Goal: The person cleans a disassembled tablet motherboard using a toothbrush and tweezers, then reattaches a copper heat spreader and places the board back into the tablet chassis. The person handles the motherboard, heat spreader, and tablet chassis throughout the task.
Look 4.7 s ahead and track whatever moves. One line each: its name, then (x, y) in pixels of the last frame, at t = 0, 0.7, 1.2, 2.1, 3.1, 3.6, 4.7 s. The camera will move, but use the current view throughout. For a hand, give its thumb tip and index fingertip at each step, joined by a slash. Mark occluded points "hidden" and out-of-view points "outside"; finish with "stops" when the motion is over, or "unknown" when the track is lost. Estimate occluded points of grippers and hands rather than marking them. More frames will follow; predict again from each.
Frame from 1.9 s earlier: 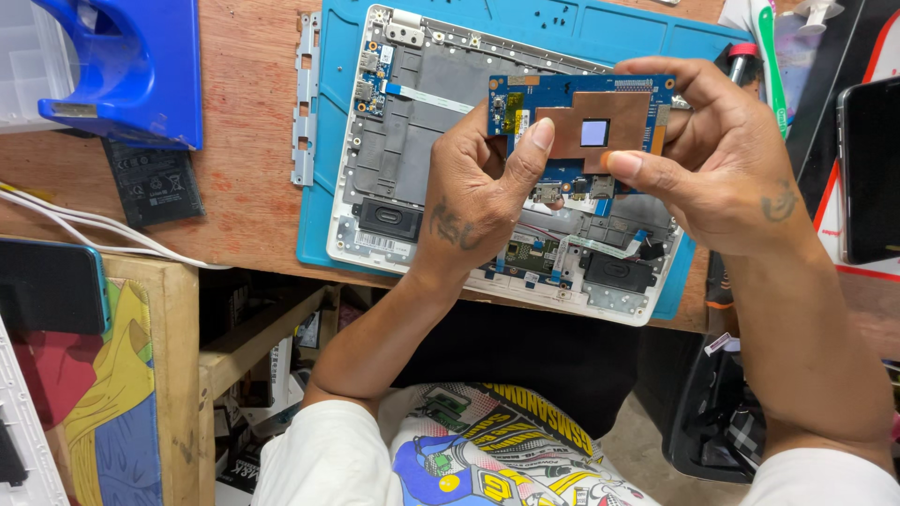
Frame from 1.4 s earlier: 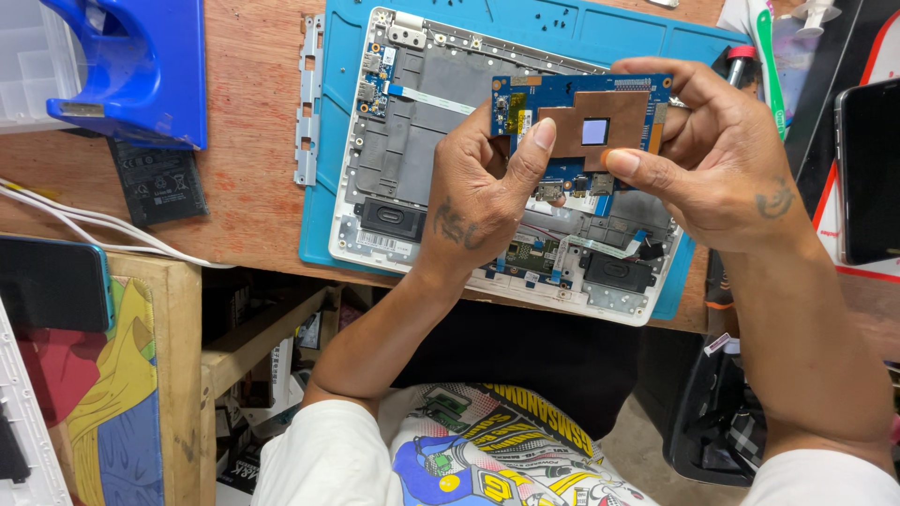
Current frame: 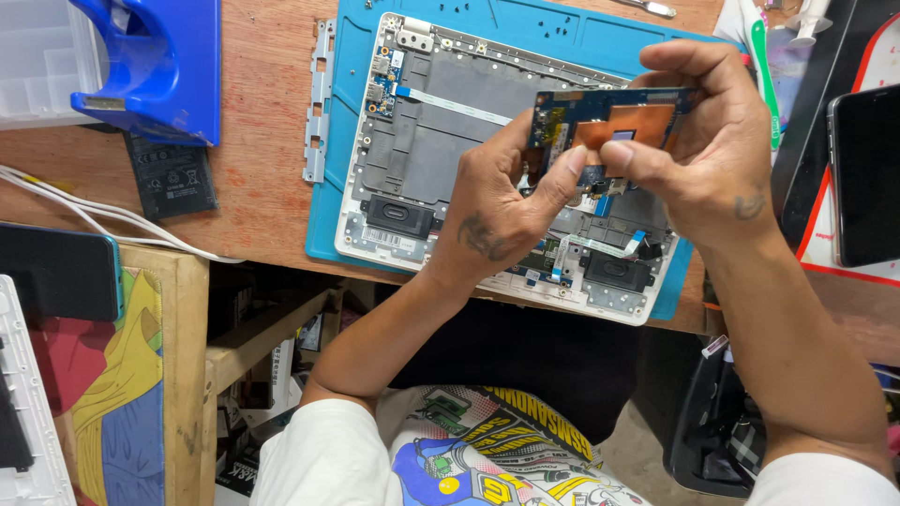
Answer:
blue motherboard with copper heat spreader: (610, 135) (607, 142) (606, 143) (607, 148) (615, 158) (593, 160) (583, 161)
left hand: (579, 158)/(588, 128) (575, 160)/(584, 144) (577, 150)/(583, 137) (583, 172)/(582, 152) (581, 186)/(588, 166) (568, 175)/(567, 162) (577, 175)/(572, 154)
right hand: (610, 144)/(649, 62) (602, 139)/(634, 121) (619, 147)/(638, 107) (612, 157)/(643, 123) (604, 177)/(652, 135) (624, 159)/(636, 131) (620, 165)/(635, 136)

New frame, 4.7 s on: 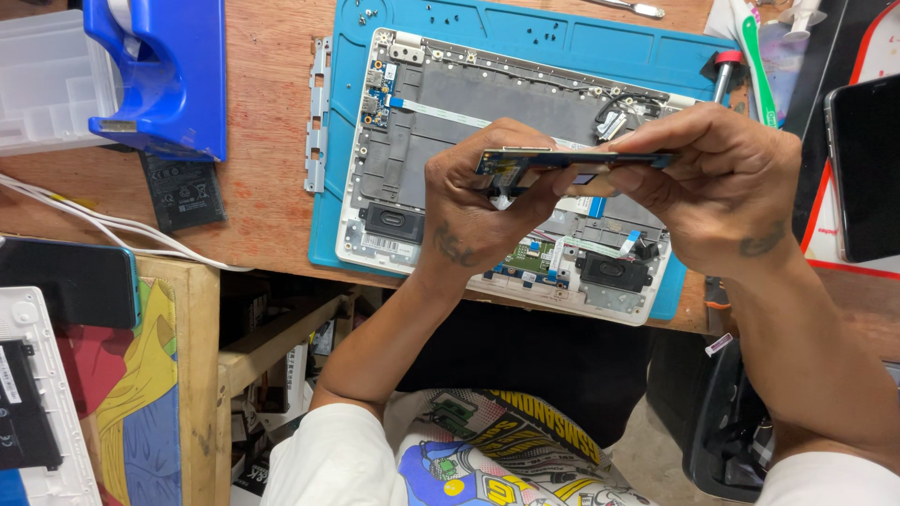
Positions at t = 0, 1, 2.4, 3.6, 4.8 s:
blue motherboard with copper heat spreader: (574, 166) (610, 162) (585, 170) (582, 167) (554, 165)
left hand: (568, 179)/(562, 159) (588, 181)/(581, 148) (580, 192)/(580, 165) (575, 182)/(566, 159) (549, 140)/(550, 136)
right hand: (611, 168)/(625, 140) (642, 175)/(644, 139) (612, 190)/(626, 153) (603, 181)/(616, 151) (583, 182)/(589, 155)

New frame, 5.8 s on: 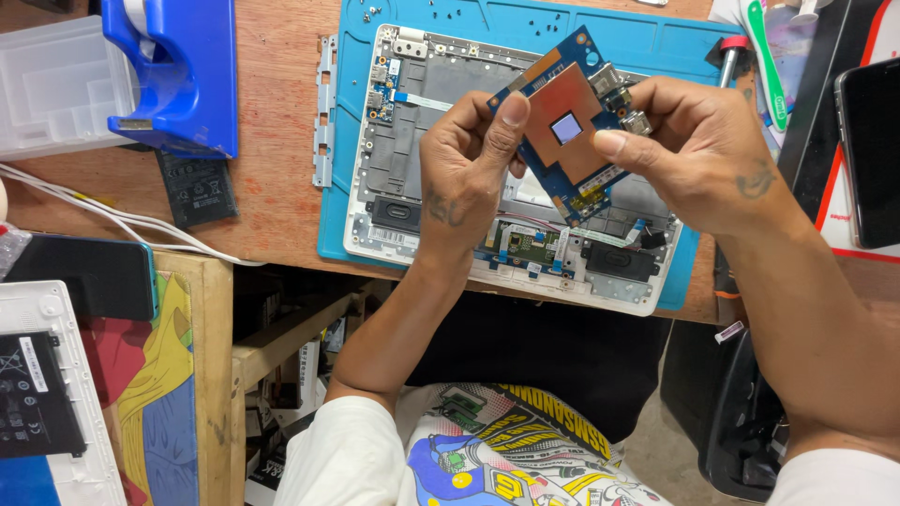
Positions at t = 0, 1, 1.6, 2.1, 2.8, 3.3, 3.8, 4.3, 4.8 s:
blue motherboard with copper heat spreader: (571, 126) (584, 148) (571, 127) (581, 129) (583, 95) (668, 75) (703, 33) (749, 29) (708, 22)
left hand: (520, 107)/(528, 129) (525, 123)/(539, 123) (508, 105)/(518, 119) (518, 114)/(526, 125) (547, 141)/(536, 112) (567, 109)/(555, 65) outside/(645, 8) (679, 33)/(678, 24) (717, 152)/outside
right hand: (611, 142)/(600, 119) (604, 154)/(594, 130) (619, 130)/(614, 81) (627, 113)/(619, 74) (634, 115)/(652, 26) (740, 59)/outside unknown

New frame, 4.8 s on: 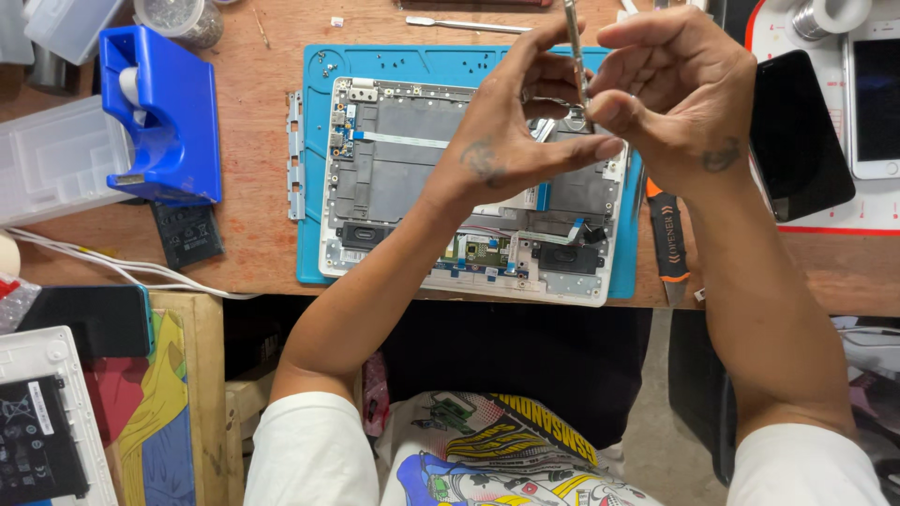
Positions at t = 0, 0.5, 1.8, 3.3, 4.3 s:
blue motherboard with copper heat spreader: (578, 59) (546, 47) (574, 92) (671, 87) (655, 118)
left hand: (613, 156)/(577, 27) (571, 123)/(576, 70) (564, 116)/(576, 81) (548, 125)/(564, 119) (565, 119)/(566, 120)
right hand: (607, 87)/(617, 37) (636, 35)/(627, 27) (631, 59)/(630, 61) (749, 77)/(730, 94) (720, 84)/(711, 94)

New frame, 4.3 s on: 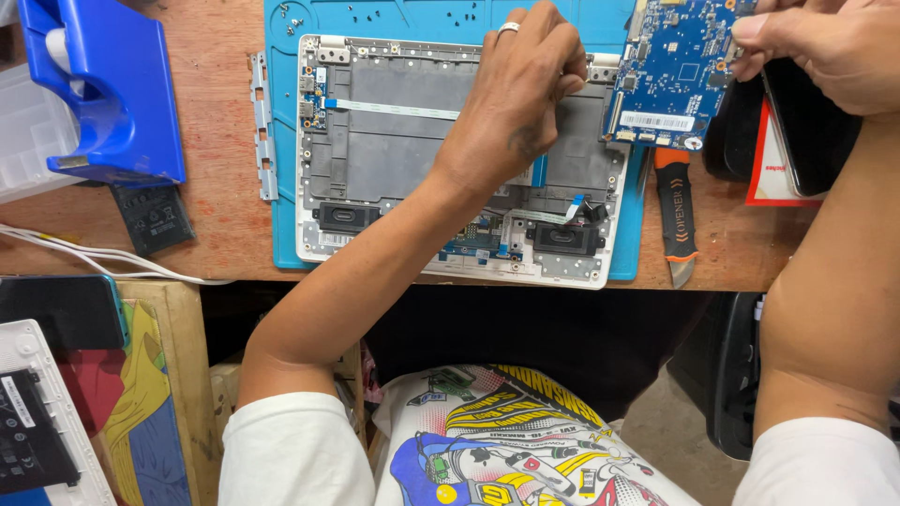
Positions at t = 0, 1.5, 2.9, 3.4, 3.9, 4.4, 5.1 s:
blue motherboard with copper heat spreader: (675, 67) (619, 106) (634, 129) (632, 114) (613, 110) (610, 115) (606, 136)
left hand: (568, 75)/(570, 78) (589, 63)/(573, 45) (558, 208)/(525, 159) (539, 191)/(550, 169) (536, 199)/(551, 180) (523, 194)/(531, 173) (552, 171)/(528, 169)
right hand: (758, 25)/(745, 37) (682, 77)/(677, 46) (688, 74)/(667, 50) (686, 57)/(664, 37) (672, 64)/(661, 48) (672, 70)/(674, 67) (667, 94)/(644, 65)

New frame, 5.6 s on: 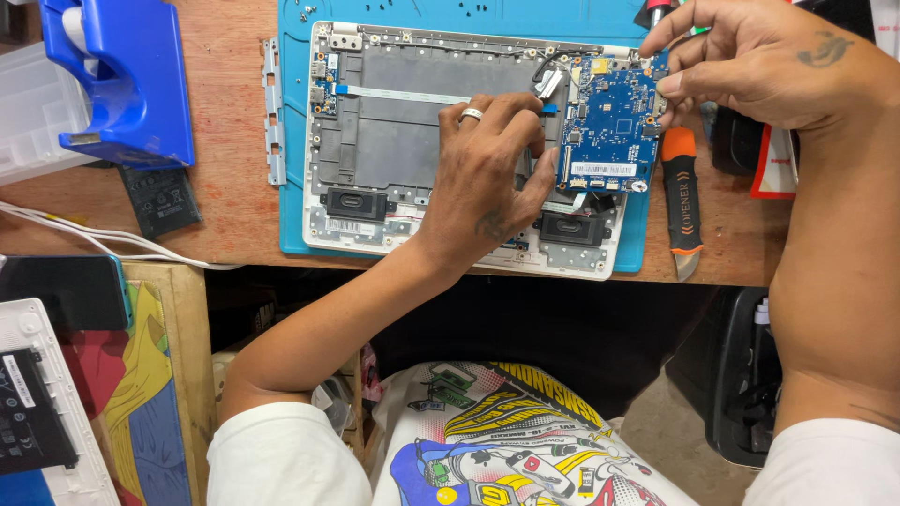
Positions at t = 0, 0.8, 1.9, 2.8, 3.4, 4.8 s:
left hand: (555, 159)/(533, 157) (553, 157)/(530, 160) (539, 157)/(536, 153) (547, 156)/(542, 135) (547, 149)/(547, 117) (547, 149)/(548, 106)
right hand: (669, 80)/(650, 52) (653, 83)/(640, 52) (655, 73)/(643, 43) (656, 100)/(642, 49) (652, 95)/(641, 48) (642, 103)/(639, 48)

